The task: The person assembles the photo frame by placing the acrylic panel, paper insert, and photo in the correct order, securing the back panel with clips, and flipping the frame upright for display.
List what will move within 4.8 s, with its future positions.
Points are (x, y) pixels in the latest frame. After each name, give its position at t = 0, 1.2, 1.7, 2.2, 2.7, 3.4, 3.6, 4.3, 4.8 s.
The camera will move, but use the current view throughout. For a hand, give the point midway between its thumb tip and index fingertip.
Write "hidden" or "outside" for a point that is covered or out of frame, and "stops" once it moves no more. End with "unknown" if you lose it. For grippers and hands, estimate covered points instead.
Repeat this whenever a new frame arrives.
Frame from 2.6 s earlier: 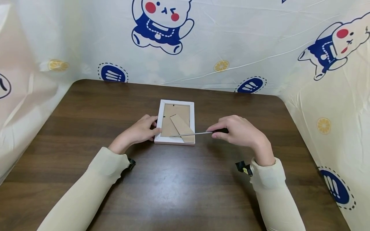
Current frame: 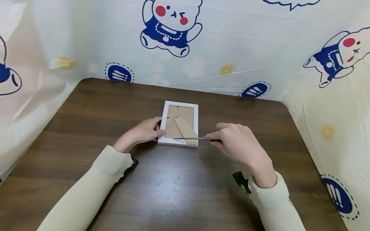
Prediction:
screwdriver with black and yellow handle: (205, 139) (183, 126) (186, 122) (193, 121) (194, 122) (201, 120) (203, 120) (207, 124) (208, 127)
right hand: (203, 142) (184, 117) (187, 119) (191, 122) (192, 123) (198, 120) (200, 120) (204, 124) (205, 128)

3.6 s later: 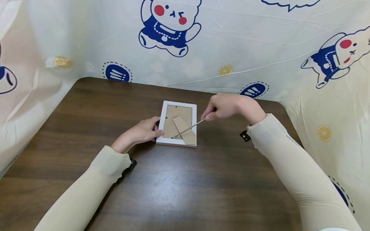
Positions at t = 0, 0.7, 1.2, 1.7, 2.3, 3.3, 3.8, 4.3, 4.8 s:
screwdriver with black and yellow handle: (202, 121) (205, 124) (207, 128) (207, 129) (208, 132) (222, 119) (212, 115) (207, 114) (205, 115)
right hand: (199, 121) (203, 124) (204, 128) (204, 129) (205, 132) (220, 121) (213, 116) (207, 113) (204, 113)

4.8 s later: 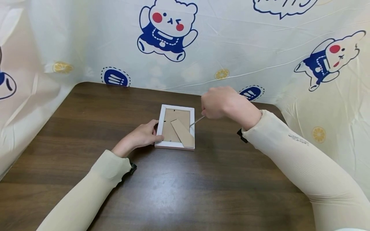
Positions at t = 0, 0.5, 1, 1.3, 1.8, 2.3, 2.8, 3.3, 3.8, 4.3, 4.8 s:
screwdriver with black and yellow handle: (202, 117) (195, 120) (194, 118) (193, 116) (193, 112) (191, 113) (193, 114) (208, 113) (213, 115) (211, 115) (214, 116)
right hand: (202, 115) (197, 109) (192, 109) (187, 107) (192, 102) (186, 104) (192, 106) (205, 111) (210, 115) (208, 114) (211, 116)

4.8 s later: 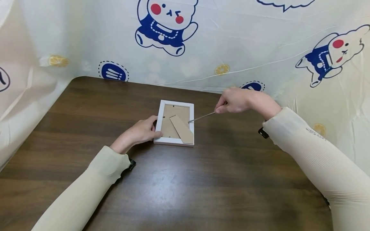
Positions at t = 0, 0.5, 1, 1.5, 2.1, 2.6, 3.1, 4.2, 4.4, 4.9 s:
screwdriver with black and yellow handle: (214, 112) (213, 112) (208, 111) (204, 113) (204, 114) (226, 111) (239, 116) (241, 124) stops
right hand: (211, 112) (210, 112) (210, 110) (206, 111) (203, 115) (221, 112) (233, 119) (237, 127) stops

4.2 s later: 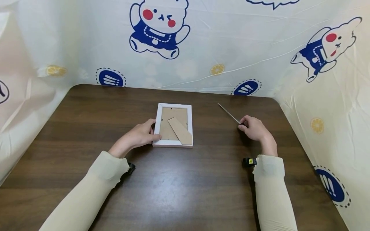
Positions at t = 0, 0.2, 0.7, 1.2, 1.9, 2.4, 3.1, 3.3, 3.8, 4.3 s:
pink photo frame with white back: (173, 124) (173, 124) (173, 124) (173, 124) (173, 124) (172, 123) (172, 120) (172, 118) (171, 115) (173, 113)
left hand: (153, 129) (153, 129) (152, 129) (150, 136) (149, 136) (147, 132) (150, 124) (151, 121) (152, 116) (154, 114)
right hand: (235, 126) (235, 128) (236, 128) (235, 122) (207, 110) (185, 112) (181, 115) (182, 115) (182, 110) (185, 103)

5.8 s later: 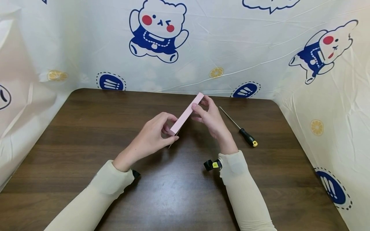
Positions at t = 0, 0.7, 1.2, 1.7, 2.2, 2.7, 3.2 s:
pink photo frame with white back: (186, 115) (185, 120) (186, 122) (186, 123) (187, 125) (187, 126) hidden
left hand: (172, 131) (178, 136) (170, 135) (167, 137) stops
right hand: (192, 99) (193, 104) (196, 105) (197, 107) (197, 112) (196, 116) unknown

